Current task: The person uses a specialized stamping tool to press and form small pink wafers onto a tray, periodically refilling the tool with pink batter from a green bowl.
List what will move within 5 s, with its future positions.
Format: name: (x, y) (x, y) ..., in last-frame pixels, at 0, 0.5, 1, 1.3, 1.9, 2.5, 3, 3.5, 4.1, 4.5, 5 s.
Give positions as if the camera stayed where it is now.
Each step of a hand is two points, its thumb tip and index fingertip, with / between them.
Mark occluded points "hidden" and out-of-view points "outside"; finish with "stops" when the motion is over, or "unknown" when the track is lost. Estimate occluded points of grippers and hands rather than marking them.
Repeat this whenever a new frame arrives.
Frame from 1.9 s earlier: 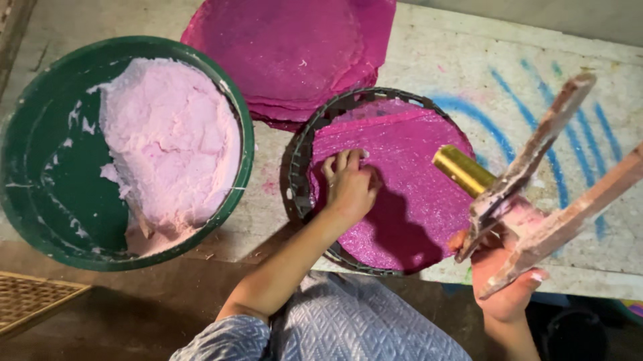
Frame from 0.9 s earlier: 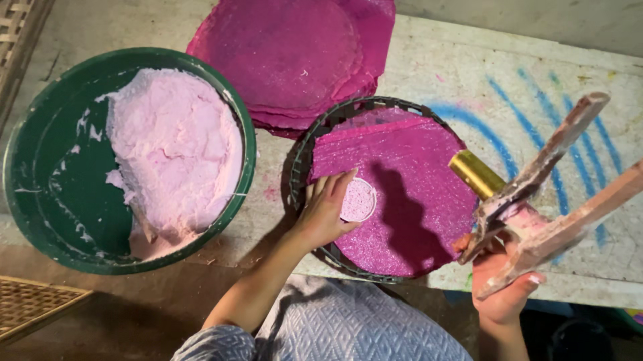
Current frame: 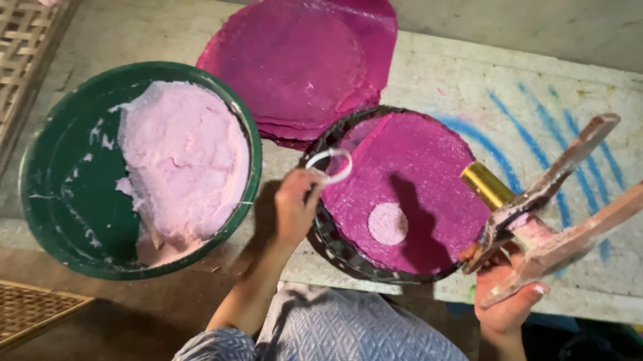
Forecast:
wooden press with brass barrel: (517, 211) (503, 208) (498, 217) (395, 211) (355, 195) (358, 178) (370, 179) (364, 173) (492, 171) (476, 170) (376, 152)
wooden-handled press plunger: (553, 248) (540, 243) (536, 250) (431, 203) (376, 178) (380, 167) (392, 168) (388, 165) (525, 175) (505, 175) (396, 136)
white plastic ring mold: (329, 166) (280, 143) (361, 198) (361, 198) (362, 199) (362, 199) (362, 199) (362, 199) (369, 167) (370, 154) (375, 163)
left hand: (321, 183)/(318, 180) (292, 169)/(292, 168) (354, 220)/(356, 215) (323, 140)/(368, 119) (279, 133)/(293, 138) (292, 115)/(305, 125) (301, 117)/(316, 127) (293, 105)/(325, 111) (367, 194)/(363, 135) (375, 158)/(367, 120) (320, 79)/(332, 96)
right hand: (549, 294)/(498, 230) (536, 290)/(486, 230) (533, 294)/(479, 241) (465, 232)/(433, 251) (405, 186)/(417, 220) (405, 180)/(413, 198) (416, 180)/(431, 203) (417, 181)/(414, 197) (536, 217)/(480, 207) (517, 216)/(471, 215) (422, 149)/(430, 178)

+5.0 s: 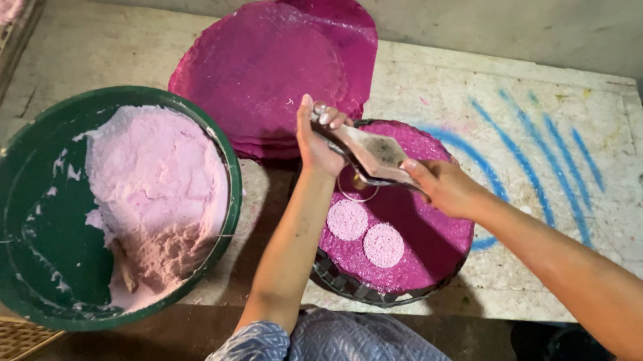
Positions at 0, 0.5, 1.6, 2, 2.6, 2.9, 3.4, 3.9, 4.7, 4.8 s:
wooden press with brass barrel: (362, 168) (369, 168) (235, 345) (167, 360) (0, 222) (16, 233) (14, 230) (12, 227) (111, 219) (118, 201)
wooden-handled press plunger: (382, 152) (389, 156) (303, 346) outside outside outside outside outside (126, 139) (126, 140)
small wooden-handled spatula: (123, 266) (123, 266) (123, 266) (123, 266) (123, 266) (113, 205) (124, 205) (144, 230) (154, 184) (81, 203)
left hand: (302, 98)/(316, 115) (317, 112)/(323, 126) (264, 263)/(263, 227) (180, 302)/(198, 279) (58, 220)/(39, 199) (45, 201)/outside (41, 203)/outside (45, 200)/outside (129, 208)/(97, 170) (140, 198)/(111, 167)
right hand: (408, 164)/(418, 192) (411, 165)/(423, 183) outside/(310, 296) outside/(272, 334) (120, 176)/(109, 142) (169, 206)/(169, 199) (184, 199)/(187, 194) (212, 217)/(191, 213) (222, 161)/(211, 155) (176, 191)/(137, 184)

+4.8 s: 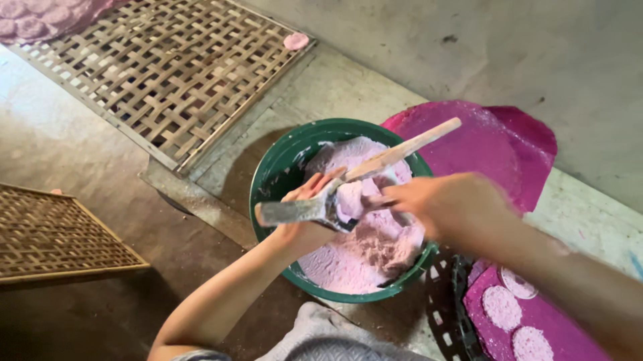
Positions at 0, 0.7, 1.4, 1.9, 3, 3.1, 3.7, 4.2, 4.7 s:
wooden press with brass barrel: (337, 206) (320, 206) (313, 185) (312, 172) outside outside (637, 357) (555, 325) (539, 315)
wooden-handled press plunger: (370, 168) (357, 171) (341, 128) (328, 108) outside outside outside (613, 360) (594, 330)
black basket tray with magenta liner: (553, 311) (553, 311) (553, 311) (553, 311) (553, 311) (553, 311) (488, 319) (520, 327) (522, 323)
small wooden-handled spatula: (374, 202) (346, 211) (347, 164) (356, 205) (302, 234) stops
left hand: (353, 211)/(346, 181) (327, 212)/(328, 183) (324, 180)/(310, 156) (317, 172)/(298, 129) outside outside/(505, 352) (441, 239)/(443, 223) (456, 275)/(440, 236) (511, 221)/(536, 229)
right hand: (406, 221)/(378, 203) (389, 227)/(376, 211) (374, 204)/(365, 180) (369, 230)/(365, 205) outside outside outside outside outside

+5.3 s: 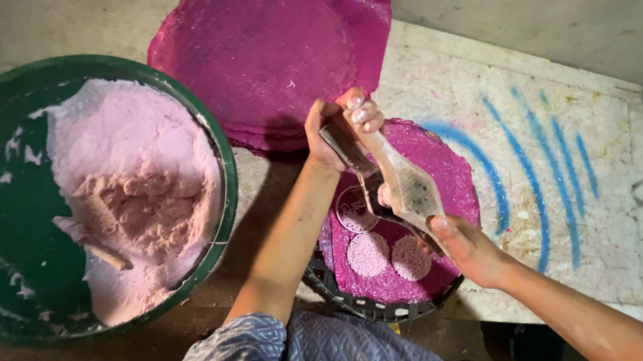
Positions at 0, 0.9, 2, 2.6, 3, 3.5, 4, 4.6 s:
wooden press with brass barrel: (377, 191) (376, 194) (497, 216) (511, 216) (501, 217) (411, 208) (345, 199) (351, 179)
wooden-handled press plunger: (414, 191) (411, 189) (540, 248) (555, 247) (544, 247) (448, 211) (370, 184) (373, 170)
white plastic ring mold: (358, 209) (358, 209) (362, 201) (363, 148) (348, 182) (346, 202) stops
black basket tray with magenta liner: (392, 221) (392, 221) (392, 221) (393, 218) (404, 225) (401, 233) stops
left hand: (319, 101)/(348, 111) (324, 111)/(343, 111) (355, 226)/(363, 169) (342, 135)/(337, 107) (330, 202)/(339, 180) (346, 170)/(347, 146) (259, 116)/(284, 129) (279, 105)/(295, 117)
right hand: (439, 220)/(425, 246) (437, 211)/(426, 242) (551, 294)/(492, 226) (561, 298)/(482, 243) (551, 294)/(473, 248) (472, 245)/(422, 248) (396, 195)/(405, 227) (396, 182)/(404, 202)

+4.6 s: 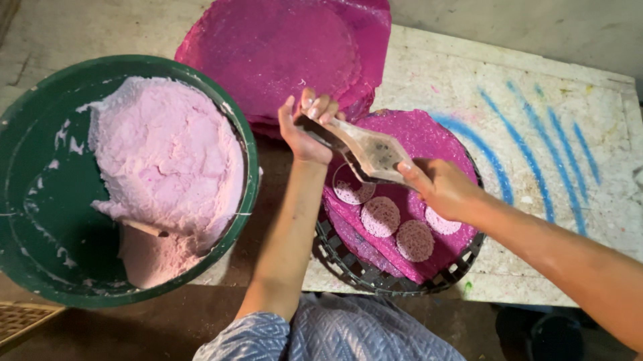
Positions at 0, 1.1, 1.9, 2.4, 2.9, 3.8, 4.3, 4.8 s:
wooden press with brass barrel: (360, 165) (353, 152) (499, 202) (329, 307) (190, 316) (9, 205) (16, 196) (23, 192)
wooden-handled press plunger: (380, 155) (379, 150) (527, 210) (383, 319) (271, 342) outside outside outside
white plastic ring mold: (354, 183) (354, 183) (380, 141) (384, 133) stops
small wooden-handled spatula: (136, 224) (136, 224) (136, 224) (136, 224) (136, 224) (135, 164) (173, 162) (235, 232)
left hand: (291, 100)/(306, 109) (292, 90)/(315, 90) (377, 169)/(390, 101) (341, 353)/(366, 305) (190, 281)/(199, 267) (44, 175)/outside (53, 169)/outside (55, 167)/outside
right hand: (402, 166)/(411, 187) (408, 162)/(403, 168) (530, 255)/(471, 237) (422, 346)/(413, 272) (324, 359)/(339, 299) (200, 140)/(206, 136) (243, 155)/(211, 136) (289, 219)/(258, 212)

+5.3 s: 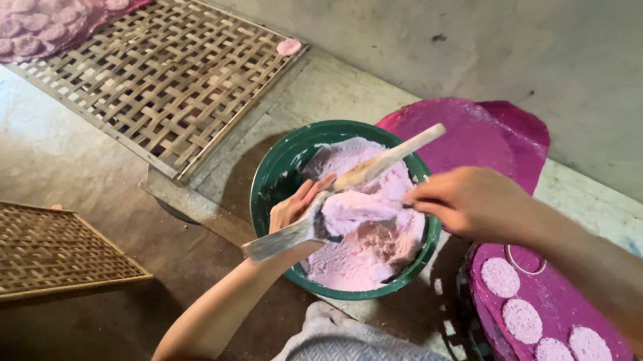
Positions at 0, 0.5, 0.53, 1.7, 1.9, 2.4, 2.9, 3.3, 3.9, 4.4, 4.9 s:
wooden press with brass barrel: (323, 219) (297, 214) (302, 214) (312, 205) (298, 204) (279, 175) (262, 149) (410, 260) (499, 354) (558, 321) (596, 316)
wooden-handled press plunger: (367, 172) (331, 169) (342, 169) (354, 163) (329, 164) (297, 114) (275, 99) (499, 224) outside outside outside
black basket tray with magenta liner: (553, 306) (553, 306) (553, 306) (553, 306) (553, 306) (553, 306) (553, 306) (553, 306) (553, 306) (533, 323) (512, 316)
small wooden-handled spatula: (392, 206) (361, 212) (362, 214) (345, 208) (350, 211) (345, 220) (344, 224) (324, 244) stops
left hand: (332, 216)/(331, 180) (319, 216)/(318, 187) (324, 215)/(322, 187) (326, 202)/(328, 174) (315, 198)/(314, 181) (304, 179)/(290, 153) (270, 139)/(263, 130) (397, 276)/(401, 275) outside (506, 265)/(525, 245) (437, 295)/(425, 271)
right hand: (418, 213)/(404, 201) (444, 230)/(421, 214) (429, 229)/(411, 216) (386, 215)/(380, 204) (398, 224)/(380, 214) (371, 242)/(356, 227) (364, 245)/(353, 233) (557, 238)/(517, 174) outside/(599, 360) outside/(563, 360) outside/(579, 341)

